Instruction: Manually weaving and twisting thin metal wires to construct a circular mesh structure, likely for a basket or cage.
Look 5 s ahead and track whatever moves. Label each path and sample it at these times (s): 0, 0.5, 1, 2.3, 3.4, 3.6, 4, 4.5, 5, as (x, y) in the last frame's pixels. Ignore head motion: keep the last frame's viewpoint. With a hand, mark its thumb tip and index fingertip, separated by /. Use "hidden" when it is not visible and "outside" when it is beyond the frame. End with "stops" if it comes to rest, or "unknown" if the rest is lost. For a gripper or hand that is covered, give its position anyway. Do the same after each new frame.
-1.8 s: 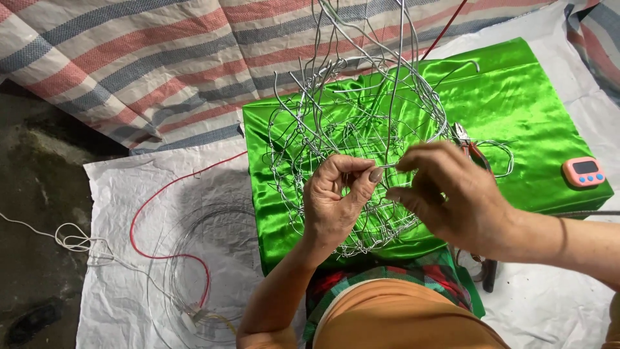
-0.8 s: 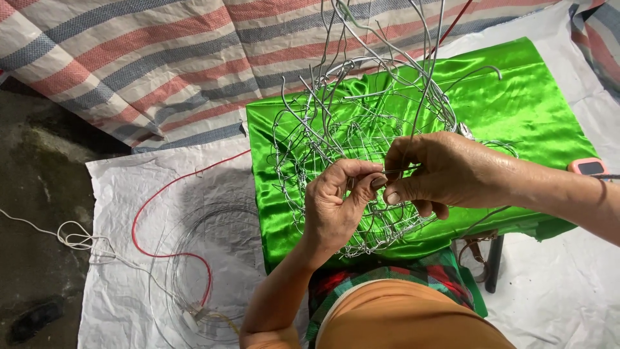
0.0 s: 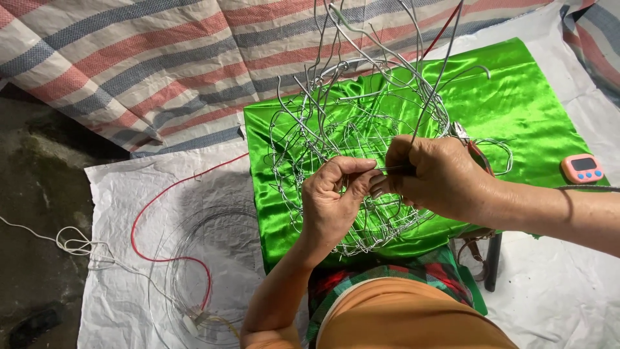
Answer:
left hand: (373, 172)/(372, 166) (379, 175)/(375, 164) (395, 198)/(376, 167) (389, 189)/(374, 174) (379, 181)/(359, 167) (371, 177)/(359, 170) (363, 175)/(358, 169) (366, 179)/(363, 173) (366, 185)/(362, 176)
right hand: (380, 184)/(394, 176) (391, 184)/(391, 154) (423, 141)/(404, 128) (374, 192)/(389, 190) (351, 169)/(364, 175) (342, 157)/(358, 164) (348, 134)/(350, 137) (330, 139)/(326, 140) (332, 154)/(328, 150)

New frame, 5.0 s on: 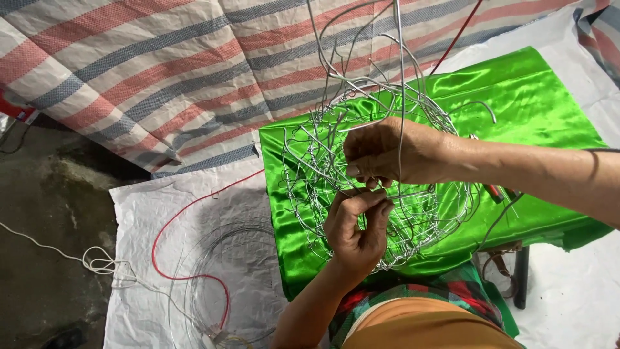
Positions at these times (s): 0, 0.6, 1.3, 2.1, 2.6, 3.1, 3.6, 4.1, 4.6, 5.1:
silver wire mesh basket: (382, 176) (380, 181) (373, 182) (372, 184) (377, 184) (381, 189) (377, 186) (372, 187) stops
left hand: (388, 204)/(384, 196) (380, 210)/(382, 202) (376, 199)/(374, 194) (355, 199)/(362, 178) (376, 200)/(386, 191) (375, 205)/(382, 197) (376, 203)/(381, 187) (387, 206)/(387, 189) (385, 205)/(385, 194) (383, 205)/(382, 193)
right hand: (351, 172)/(346, 168) (345, 158)/(350, 166) (330, 163)/(336, 163) (347, 153)/(339, 157) (347, 120)/(330, 137) (360, 115)/(336, 140) (402, 130)/(348, 153) (376, 182)/(348, 158) (369, 174)/(359, 169) (368, 182)/(360, 174)

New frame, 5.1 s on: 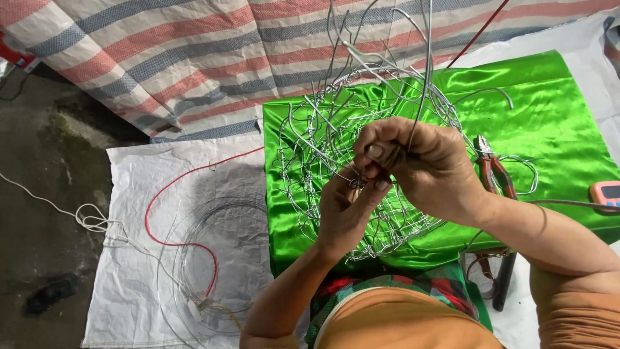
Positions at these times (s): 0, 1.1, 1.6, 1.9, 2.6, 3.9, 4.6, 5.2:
silver wire mesh basket: (372, 166) (376, 167) (377, 164) (383, 157) (379, 162) (422, 142) (415, 146) (411, 146)
left hand: (383, 188)/(383, 176) (387, 193)/(391, 175) (388, 189)/(389, 169) (366, 210)/(359, 175) (332, 162)/(347, 162) (385, 94)/(390, 85) (391, 97)/(394, 106) (396, 108)/(395, 110)
right hand: (371, 161)/(364, 150) (380, 156)/(380, 157) (381, 152)/(379, 144) (496, 164)/(524, 132) (446, 155)/(459, 132) (407, 151)/(419, 130) (387, 139)/(397, 145) (373, 158)/(394, 130)

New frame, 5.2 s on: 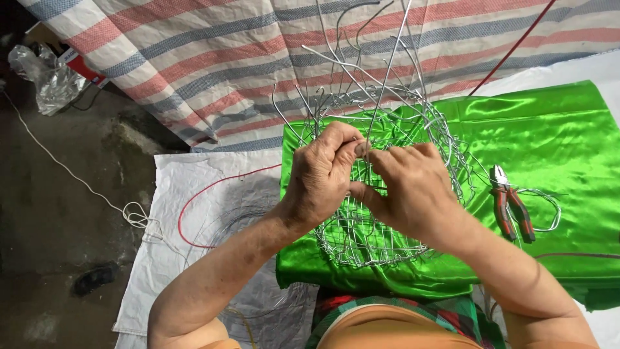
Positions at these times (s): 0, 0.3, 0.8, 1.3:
left hand: (362, 142)/(362, 143) (361, 143)/(363, 148) (361, 144)/(365, 151) (356, 130)/(358, 131)
right hand: (346, 184)/(369, 159) (351, 187)/(370, 184) (351, 192)/(382, 200) (355, 189)/(375, 191)

